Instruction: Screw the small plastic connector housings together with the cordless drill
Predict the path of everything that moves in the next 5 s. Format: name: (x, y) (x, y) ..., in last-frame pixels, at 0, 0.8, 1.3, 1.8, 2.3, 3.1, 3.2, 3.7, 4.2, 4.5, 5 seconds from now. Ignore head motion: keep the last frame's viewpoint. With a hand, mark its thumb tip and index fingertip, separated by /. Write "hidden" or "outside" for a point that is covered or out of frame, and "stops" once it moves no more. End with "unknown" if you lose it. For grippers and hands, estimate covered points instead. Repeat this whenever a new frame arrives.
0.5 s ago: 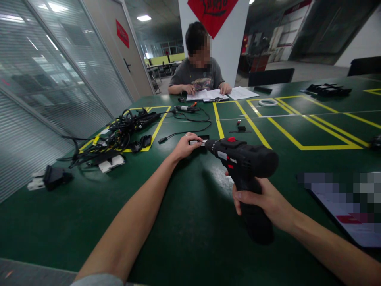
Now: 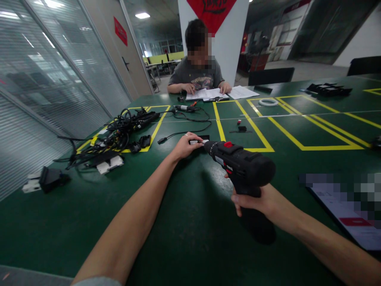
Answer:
black and red cordless drill: (244, 170) (247, 161) (245, 164) (243, 163) (241, 166) (240, 167) (238, 168) (237, 168) (239, 168) (241, 166) (242, 165)
right hand: (229, 199)/(235, 201) (232, 181)/(235, 180) (232, 186)/(240, 193) (232, 187)/(230, 186) (230, 187)/(230, 184) (230, 188)/(233, 191) (230, 189)/(230, 189) (230, 190)/(233, 190) (231, 188)/(229, 185) (233, 187)/(229, 179) (231, 187)/(235, 186)

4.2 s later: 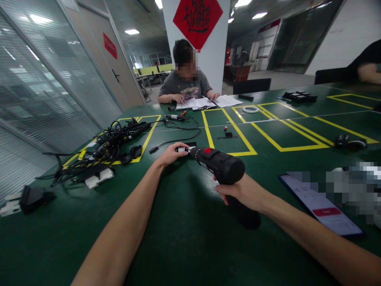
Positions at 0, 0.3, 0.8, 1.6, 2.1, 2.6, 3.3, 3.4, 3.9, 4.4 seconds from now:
right hand: (218, 192)/(216, 189) (219, 191)/(215, 184) (218, 191)/(220, 190) (214, 191)/(215, 189) (215, 190)/(214, 185) (216, 189)/(219, 188) (218, 190)/(215, 182) stops

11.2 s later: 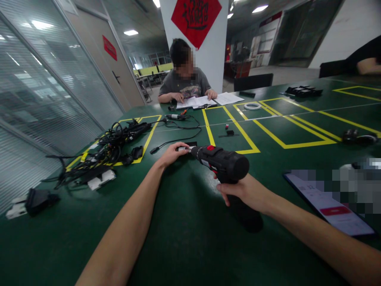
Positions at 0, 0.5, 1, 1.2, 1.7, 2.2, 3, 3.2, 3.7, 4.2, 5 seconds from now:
right hand: (218, 191)/(216, 183) (216, 190)/(216, 185) (217, 190)/(218, 185) (216, 190)/(218, 186) (215, 189)/(216, 184) (214, 188)/(211, 182) (213, 192)/(216, 193) (213, 192)/(214, 190) (213, 192)/(216, 191) (212, 191)/(214, 189) (214, 190)/(213, 185)

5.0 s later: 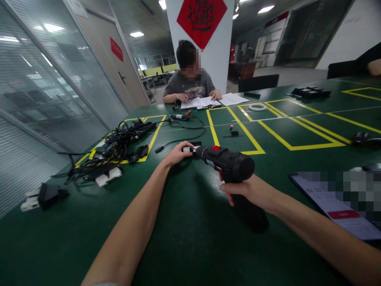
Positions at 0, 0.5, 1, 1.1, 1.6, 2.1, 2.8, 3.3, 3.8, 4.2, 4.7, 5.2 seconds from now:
black and red cordless drill: (232, 170) (228, 172) (230, 171) (229, 171) (230, 171) (230, 171) (232, 169) (239, 166) (233, 171) (230, 172) stops
right hand: (220, 189)/(219, 184) (216, 190)/(216, 185) (220, 190)/(221, 190) (220, 191)/(221, 190) (220, 191)/(219, 187) (220, 191)/(219, 185) (222, 189)/(219, 181) (225, 185)/(221, 177) (222, 190)/(219, 184) (219, 190)/(221, 189) (216, 190)/(219, 192) (216, 191)/(218, 191)

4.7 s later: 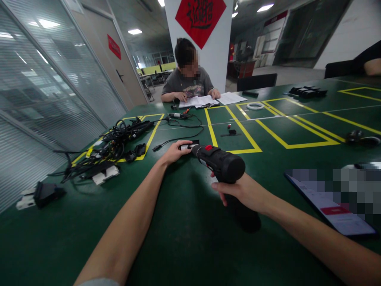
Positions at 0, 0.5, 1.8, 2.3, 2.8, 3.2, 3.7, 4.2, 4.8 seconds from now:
right hand: (211, 187)/(214, 190) (211, 188)/(214, 189) (214, 185)/(214, 179) (212, 187)/(213, 182) (212, 189)/(213, 188) (210, 196)/(214, 192) (211, 190)/(213, 187) (215, 189)/(217, 188) (214, 188)/(214, 185)

